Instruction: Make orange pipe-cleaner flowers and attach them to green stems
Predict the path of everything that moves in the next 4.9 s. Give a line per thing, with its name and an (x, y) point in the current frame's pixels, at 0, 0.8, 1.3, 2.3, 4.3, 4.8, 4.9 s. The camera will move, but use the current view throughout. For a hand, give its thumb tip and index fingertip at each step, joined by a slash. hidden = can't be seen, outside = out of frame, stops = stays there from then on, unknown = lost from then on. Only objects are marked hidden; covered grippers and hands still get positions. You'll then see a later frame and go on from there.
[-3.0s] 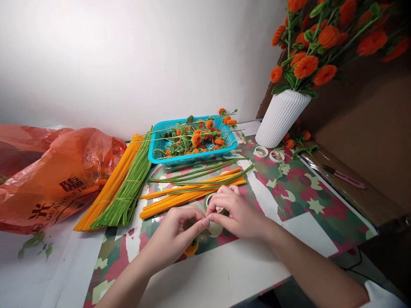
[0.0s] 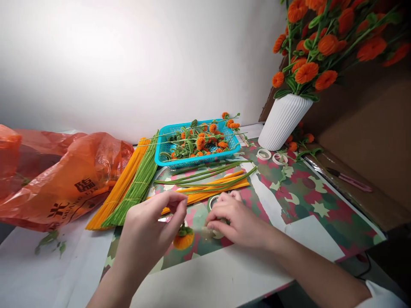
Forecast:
orange pipe-cleaner flower: (184, 239) (206, 216) (205, 215) (208, 213) hidden hidden hidden
small bunch of orange pipe cleaners: (205, 191) (205, 191) (205, 191) (205, 191) (188, 203) (187, 194) (188, 195)
left hand: (182, 203)/(181, 204) (188, 197)/(186, 198) (196, 219)/(190, 222) (208, 218)/(204, 214) unknown
right hand: (208, 226)/(208, 235) (203, 227)/(198, 208) (205, 225)/(200, 205) (207, 221)/(203, 206) (198, 204)/(191, 204) (198, 192)/(196, 191) (200, 193)/(198, 192)

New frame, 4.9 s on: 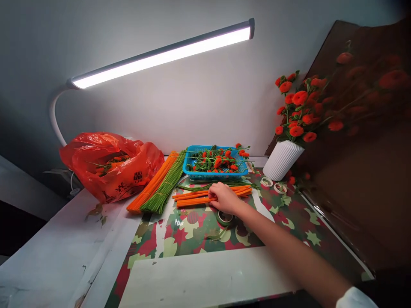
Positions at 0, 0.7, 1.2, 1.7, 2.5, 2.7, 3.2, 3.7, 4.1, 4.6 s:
small bunch of orange pipe cleaners: (205, 198) (221, 175) (225, 177) (224, 180) (218, 203) (218, 202) (214, 199) (212, 199) (212, 200) (211, 189)
orange pipe cleaner: hidden hidden hidden (203, 188) (204, 189) (204, 187) (204, 178) (203, 189) (204, 185) (189, 148)
orange pipe cleaner: hidden hidden hidden hidden hidden hidden (218, 181) (212, 189) (211, 186) (192, 149)
right hand: (213, 201)/(211, 199) (223, 178)/(224, 177) (230, 180)/(228, 178) (229, 182)/(226, 181) (224, 205)/(219, 203) (223, 205)/(218, 202) (220, 200)/(217, 199) (216, 203)/(214, 200) (216, 203)/(214, 201) (212, 191)/(209, 190)

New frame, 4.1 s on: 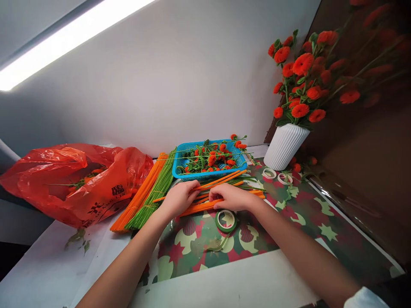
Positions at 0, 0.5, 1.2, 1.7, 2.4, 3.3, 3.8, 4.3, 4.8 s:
small bunch of orange pipe cleaners: (209, 204) (207, 192) (209, 185) (211, 187) (216, 189) stops
orange pipe cleaner: (199, 188) (170, 151) (153, 160) (156, 162) (192, 177) (151, 259) (167, 255) (208, 220) (212, 222)
orange pipe cleaner: (207, 188) (174, 151) (158, 158) (162, 161) (201, 175) (270, 206) (270, 214) (280, 245) (278, 245)
left hand: (199, 190)/(199, 195) (175, 164)/(175, 173) (165, 167)/(168, 158) (165, 159)/(169, 165) (198, 176)/(190, 192) (182, 252)/(189, 251) (211, 223)/(212, 224) (212, 224)/(213, 220) (212, 222)/(213, 226)
right hand: (215, 207)/(212, 205) (209, 193)/(205, 193) (214, 187)/(210, 185) (216, 193)/(214, 185) (218, 183)/(213, 172) (244, 200)/(249, 212) (235, 206)/(238, 214) (223, 227)/(231, 238) (222, 230)/(230, 242)

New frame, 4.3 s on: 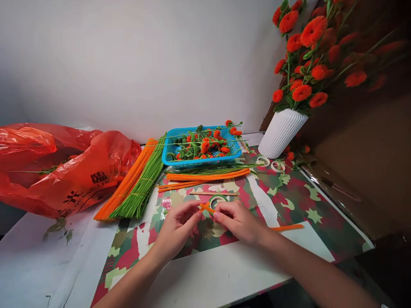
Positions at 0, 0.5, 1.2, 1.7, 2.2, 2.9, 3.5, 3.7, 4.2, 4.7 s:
orange pipe cleaner: (200, 207) (203, 210) (142, 252) (144, 234) (153, 226) (151, 228) (147, 242) (143, 245) (152, 237) (206, 225)
orange pipe cleaner: (270, 229) (268, 229) (259, 243) (257, 215) (266, 218) (252, 209) (251, 205) (250, 205) (255, 212) (249, 203)
left hand: (204, 211)/(204, 207) (204, 209)/(204, 213) (205, 224)/(207, 234) (205, 227)/(208, 232) (206, 232)/(213, 231) (207, 228)/(210, 224) (210, 224)/(207, 236) (208, 227)/(208, 233) (205, 232)/(210, 236) (210, 224)/(205, 236)
right hand: (215, 214)/(223, 224) (214, 217)/(221, 227) (210, 226)/(218, 231) (212, 226)/(217, 234) (210, 226)/(214, 233) (215, 223)/(217, 229) (215, 223)/(215, 231) (215, 223)/(215, 230) (213, 228)/(216, 234) (214, 224)/(213, 230)

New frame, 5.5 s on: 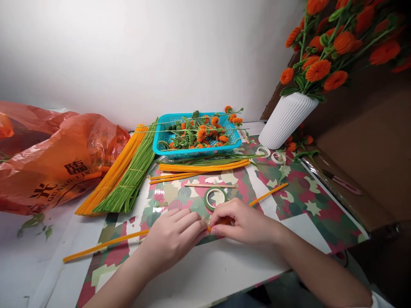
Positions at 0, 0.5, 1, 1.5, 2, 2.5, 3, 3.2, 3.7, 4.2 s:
orange pipe cleaner: (136, 235) (138, 238) (130, 247) (100, 284) (95, 286) (96, 287) (114, 266) (114, 272) (194, 226) (204, 219)
left hand: (203, 228)/(204, 231) (203, 223)/(202, 235) (197, 227)/(203, 230) (193, 239)/(200, 248) (198, 243)/(197, 248) (201, 233)/(203, 235) (198, 227)/(199, 235) (202, 226)/(198, 238) (202, 223)/(200, 232) (200, 222)/(201, 232)
right hand: (213, 232)/(210, 237) (210, 223)/(211, 230) (210, 226)/(211, 231) (211, 236)/(212, 241) (209, 233)/(212, 240) (210, 228)/(210, 233) (213, 225)/(208, 230) (212, 223)/(210, 229) (213, 219)/(211, 225) (213, 215)/(212, 222)

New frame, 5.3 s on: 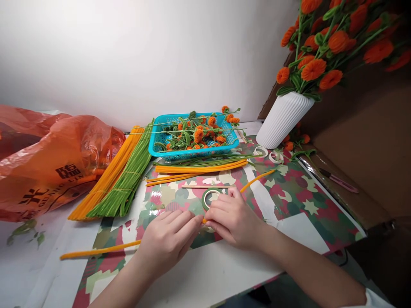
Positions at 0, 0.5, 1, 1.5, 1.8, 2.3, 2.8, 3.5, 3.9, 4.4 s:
orange pipe cleaner: (132, 245) (135, 239) (137, 242) (141, 245) (136, 254) (246, 192) (201, 203) (220, 199) (216, 207) (215, 210)
orange pipe cleaner: (243, 189) (245, 187) (244, 187) (243, 188) (243, 187) (395, 165) (295, 179) (293, 178) stops
thin wooden stick: (207, 187) (207, 187) (207, 187) (207, 187) (207, 187) (207, 187) (207, 187) (205, 175) (194, 182) (211, 189)
left hand: (197, 224)/(201, 223) (198, 223)/(202, 223) (198, 221)/(200, 228) (199, 221)/(201, 229) (203, 221)/(201, 233) (180, 204)/(180, 211) (184, 199)/(195, 195) (192, 193)/(193, 197) (196, 199)/(198, 200) (195, 203)/(198, 209)
right hand: (208, 219)/(208, 222) (211, 219)/(208, 222) (212, 217)/(209, 221) (213, 216)/(211, 220) (212, 217)/(211, 220) (297, 169)/(297, 182) (207, 205)/(202, 204) (215, 196)/(214, 206) (211, 205)/(215, 216) (212, 208)/(211, 218)

